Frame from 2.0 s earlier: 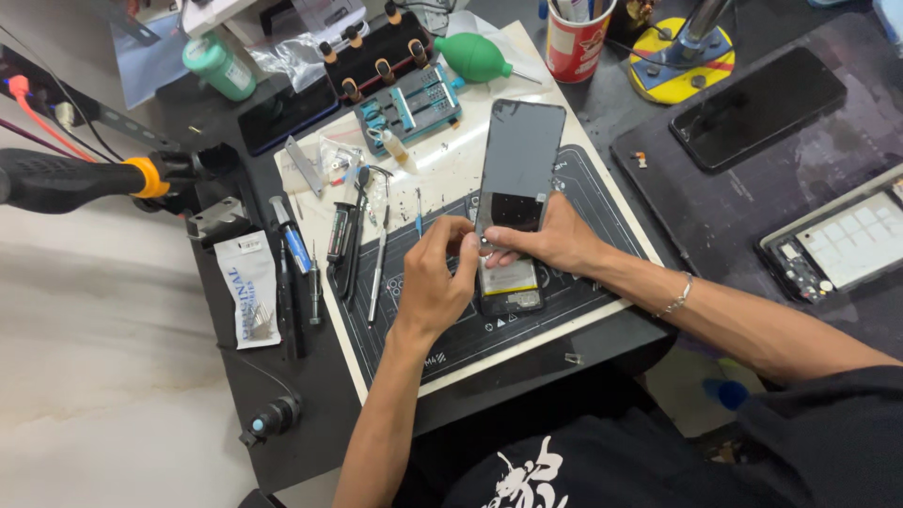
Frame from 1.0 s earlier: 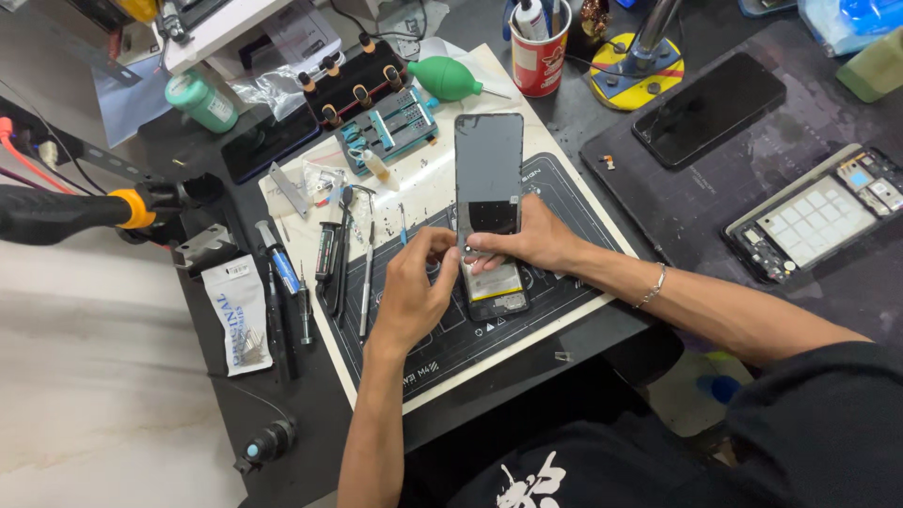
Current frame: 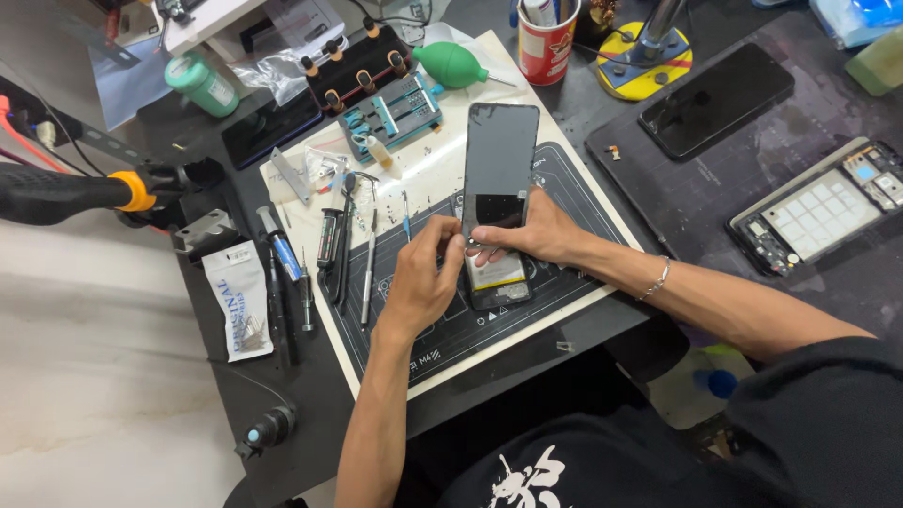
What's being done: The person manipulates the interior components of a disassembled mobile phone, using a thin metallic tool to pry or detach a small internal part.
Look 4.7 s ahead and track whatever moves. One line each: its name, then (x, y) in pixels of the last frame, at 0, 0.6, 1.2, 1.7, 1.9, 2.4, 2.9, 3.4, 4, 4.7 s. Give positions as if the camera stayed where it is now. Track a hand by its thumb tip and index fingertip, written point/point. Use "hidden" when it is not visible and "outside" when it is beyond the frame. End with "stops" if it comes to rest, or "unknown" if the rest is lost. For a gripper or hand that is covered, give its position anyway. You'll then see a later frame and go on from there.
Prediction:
grey phone display panel: (498, 176) (492, 181) (492, 176) (493, 182) (492, 181) (491, 181) (488, 182) (491, 185) (488, 187) (484, 190)
left hand: (460, 236)/(458, 231) (458, 220)/(454, 231) (458, 236)/(454, 231) (456, 224)/(454, 232) (456, 222)/(454, 230) (454, 233)/(453, 226) (450, 220)/(449, 226) (451, 226)/(451, 227) (453, 214)/(448, 231) (449, 217)/(448, 230)
right hand: (479, 235)/(476, 223) (473, 243)/(473, 231) (476, 233)/(473, 226) (474, 240)/(471, 231) (474, 237)/(472, 230) (474, 234)/(468, 226) (470, 240)/(468, 232) (471, 239)/(467, 232) (472, 245)/(468, 231) (468, 251)/(467, 238)

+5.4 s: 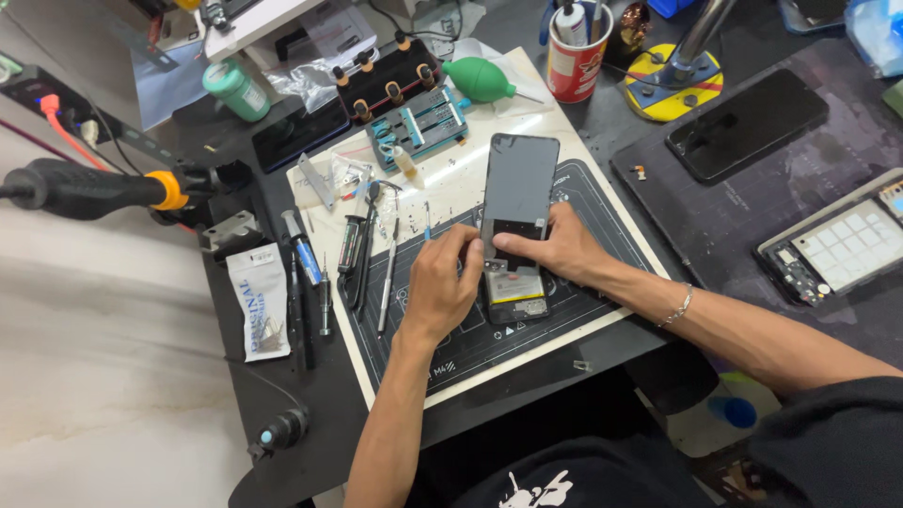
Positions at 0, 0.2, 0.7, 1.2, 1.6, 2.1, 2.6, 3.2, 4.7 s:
left hand: (477, 241)/(475, 240) (478, 241)/(476, 244) (477, 237)/(475, 241) (478, 230)/(474, 244) (470, 243)/(467, 246) (472, 251)/(469, 250) (474, 240)/(473, 250) (472, 241)/(464, 256) (478, 249)/(473, 252)
right hand: (503, 242)/(505, 234) (502, 246)/(501, 237) (499, 246)/(502, 239) (498, 253)/(499, 242) (497, 250)/(498, 243) (497, 252)/(499, 244) (499, 256)/(500, 250) stops

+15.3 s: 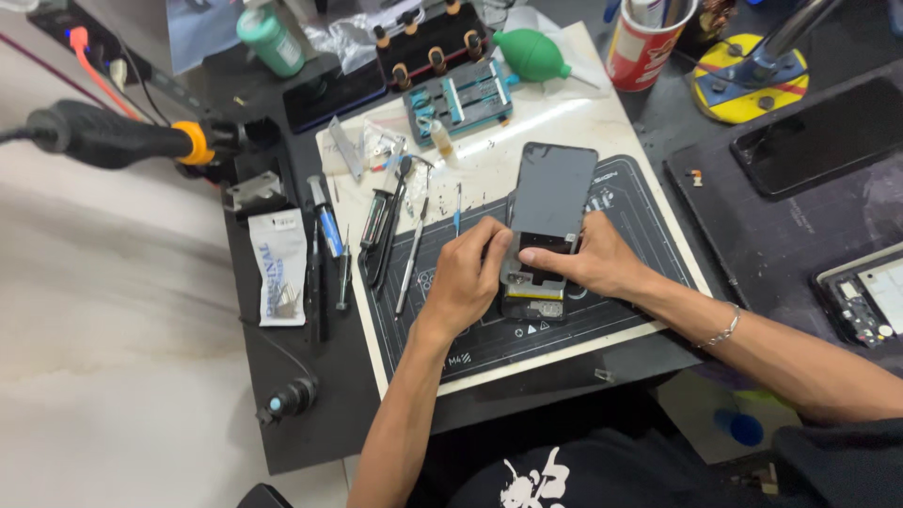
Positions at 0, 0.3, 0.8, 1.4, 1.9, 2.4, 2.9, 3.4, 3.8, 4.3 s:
grey phone display panel: (550, 214) (542, 214) (548, 232) (548, 231) (548, 237) (551, 236) (548, 240) (548, 241) (546, 245) (542, 246)
left hand: (507, 230)/(504, 237) (504, 252)/(501, 251) (505, 254)/(498, 259) (501, 259)/(499, 258) (503, 255)/(501, 269) (505, 258)/(504, 263) (502, 258)/(502, 268) (504, 265)/(501, 272) (505, 246)/(500, 266) (501, 253)/(501, 256)

